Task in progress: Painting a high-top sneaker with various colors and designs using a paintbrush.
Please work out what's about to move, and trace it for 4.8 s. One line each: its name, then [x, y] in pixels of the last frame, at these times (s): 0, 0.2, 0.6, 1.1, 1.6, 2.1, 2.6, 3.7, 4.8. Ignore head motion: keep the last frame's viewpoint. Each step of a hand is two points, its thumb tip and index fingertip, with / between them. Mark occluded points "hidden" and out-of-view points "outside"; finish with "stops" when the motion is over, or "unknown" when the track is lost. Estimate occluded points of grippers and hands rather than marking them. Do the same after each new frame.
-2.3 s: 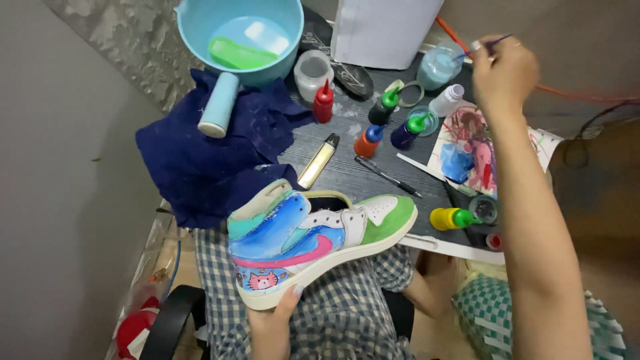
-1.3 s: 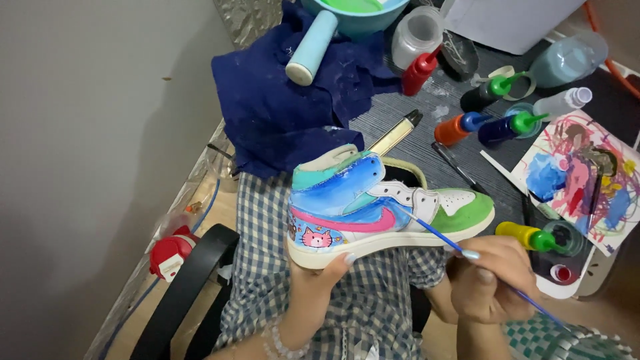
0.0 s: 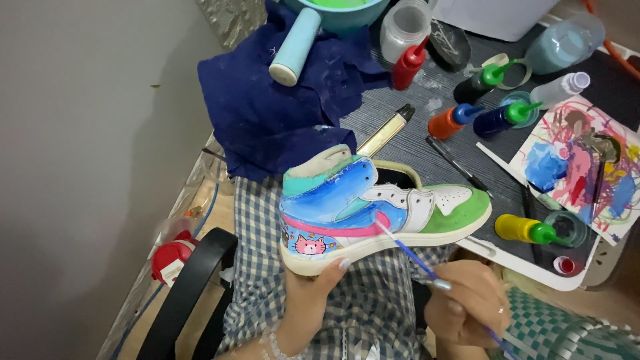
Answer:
thin blue paintbrush: [446, 286] [442, 287] [431, 297] [462, 284] [470, 299] [438, 297] [452, 303] [464, 238] [443, 289]
left hand: [345, 260]/[308, 221] [346, 261]/[306, 221] [347, 261]/[307, 220] [350, 266]/[304, 221] [351, 267]/[303, 220] [351, 270]/[302, 222] stops
right hand: [457, 298]/[440, 284] [448, 302]/[437, 284] [441, 307]/[426, 296] [466, 284]/[452, 272] [470, 290]/[457, 289] [445, 314]/[443, 305] [471, 318]/[460, 316] [438, 231]/[434, 231] [423, 280]/[419, 268]

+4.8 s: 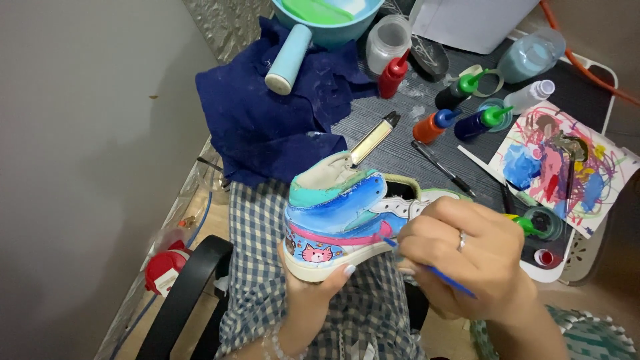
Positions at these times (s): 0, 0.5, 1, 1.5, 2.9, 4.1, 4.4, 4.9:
thin blue paintbrush: [428, 266] [485, 249] [479, 282] [459, 274] [580, 42] [453, 299] [452, 296] [443, 294]
left hand: [348, 269]/[297, 227] [347, 267]/[298, 224] [340, 259]/[303, 222] [340, 258]/[303, 219] [337, 255]/[296, 220] [338, 255]/[308, 218] stops
right hand: [409, 257]/[406, 251] [465, 243]/[447, 234] [482, 283]/[464, 268] [463, 276]/[447, 264] [585, 31]/[585, 44] [474, 325]/[460, 294] [463, 301]/[440, 287] [450, 308]/[436, 295]

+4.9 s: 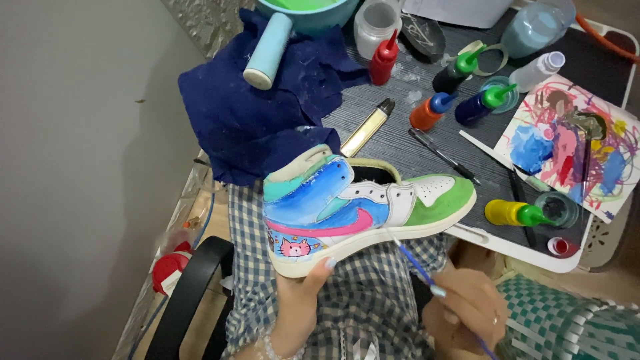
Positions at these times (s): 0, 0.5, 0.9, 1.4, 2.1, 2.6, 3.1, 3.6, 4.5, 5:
colorful painted high-top sneaker: [352, 211] [352, 212] [356, 211] [356, 212] [357, 212] [359, 213] [357, 213] [357, 214] [334, 211] [335, 208]
thin blue paintbrush: [442, 295] [429, 299] [434, 299] [454, 294] [464, 293] [410, 302] [421, 300] [445, 298] [635, 333] [611, 160]
left hand: [332, 257]/[304, 220] [331, 259]/[306, 223] [334, 260]/[304, 222] [336, 263]/[299, 222] [337, 262]/[306, 224] [338, 265]/[300, 225] [336, 264]/[302, 226] [337, 265]/[301, 224] [316, 249]/[285, 216] [321, 246]/[286, 214]
right hand: [449, 310]/[435, 295] [453, 331]/[429, 303] [451, 323]/[427, 297] [459, 307]/[445, 287] [468, 312]/[453, 290] [419, 312]/[399, 291] [429, 310]/[411, 288] [456, 310]/[439, 293] [639, 318]/outside [617, 160]/[599, 155]

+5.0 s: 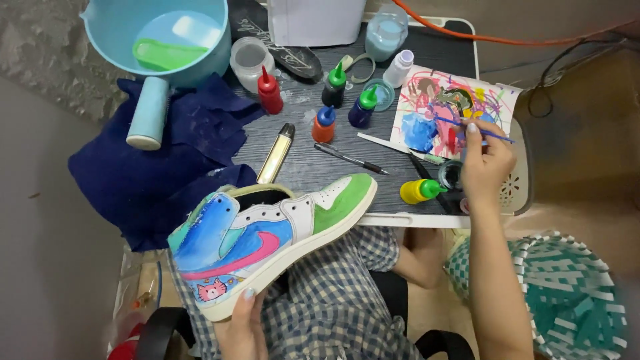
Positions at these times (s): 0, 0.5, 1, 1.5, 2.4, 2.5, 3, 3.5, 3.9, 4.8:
thin blue paintbrush: [470, 127] [471, 136] [474, 129] [414, 23] [471, 127] stops
right hand: [473, 126]/[462, 125] [470, 131]/[459, 134] [473, 121]/[462, 122] [418, 16]/[416, 20] [472, 123]/[462, 126] [468, 124]/[457, 128] [467, 124]/[456, 127] [465, 123]/[453, 126] [467, 123]/[455, 125] [470, 124]/[462, 125]

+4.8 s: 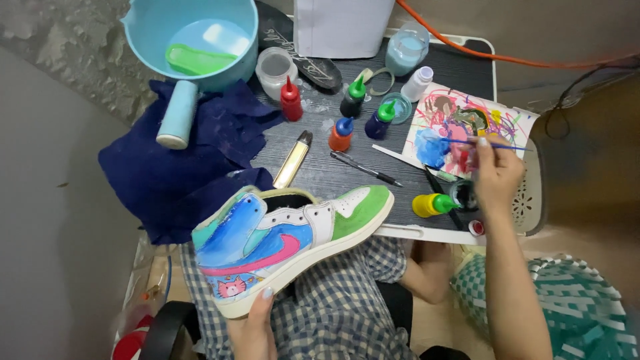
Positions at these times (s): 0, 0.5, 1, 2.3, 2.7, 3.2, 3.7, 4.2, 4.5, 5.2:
colorful painted high-top sneaker: [281, 243] [291, 238] [292, 240] [294, 242] [294, 241] [296, 241] [299, 242] [300, 241] [300, 242] [296, 246]
thin blue paintbrush: [482, 144] [408, 280] [387, 279] [376, 293] [377, 308] [375, 309] [365, 296] [364, 285] [368, 287] [414, 295]
left hand: [269, 285]/[232, 263] [275, 287]/[239, 261] [279, 290]/[244, 261] [281, 294]/[244, 265] [281, 294]/[249, 263] [283, 294]/[250, 262] [286, 296]/[251, 264] [287, 297]/[251, 266] [286, 297]/[249, 266] [283, 298]/[261, 276]
right hand: [486, 140]/[478, 141] [420, 294]/[407, 280] [392, 289]/[383, 276] [382, 304]/[375, 288] [384, 323]/[376, 305] [385, 324]/[373, 306] [375, 302]/[361, 295] [371, 284]/[358, 279] [372, 286]/[362, 279] [439, 312]/[418, 293]

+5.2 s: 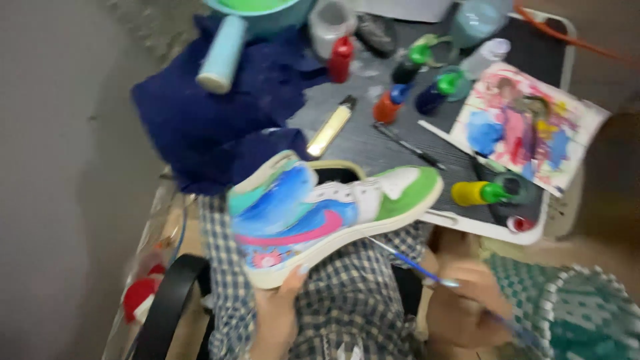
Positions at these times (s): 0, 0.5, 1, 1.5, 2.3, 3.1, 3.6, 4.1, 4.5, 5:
colorful painted high-top sneaker: [322, 218] [307, 216] [305, 216] [299, 217] [297, 215] [297, 214] [297, 213] [295, 212] [314, 210] [330, 207]
thin blue paintbrush: [450, 284] [615, 114] outside outside [580, 126] [584, 129] [608, 134] [609, 134] [572, 230] [407, 256]
left hand: [304, 268]/[282, 243] [298, 255]/[253, 226] [292, 252]/[253, 230] [286, 251]/[254, 234] [282, 253]/[243, 227] unknown
right hand: [479, 305]/[453, 283] [622, 113]/[620, 110] outside/[527, 4] outside [586, 122]/[571, 127] [588, 125]/[580, 126] [616, 129]/[608, 130] [623, 132]/[612, 144] [574, 215]/[575, 228] [424, 253]/[415, 248]

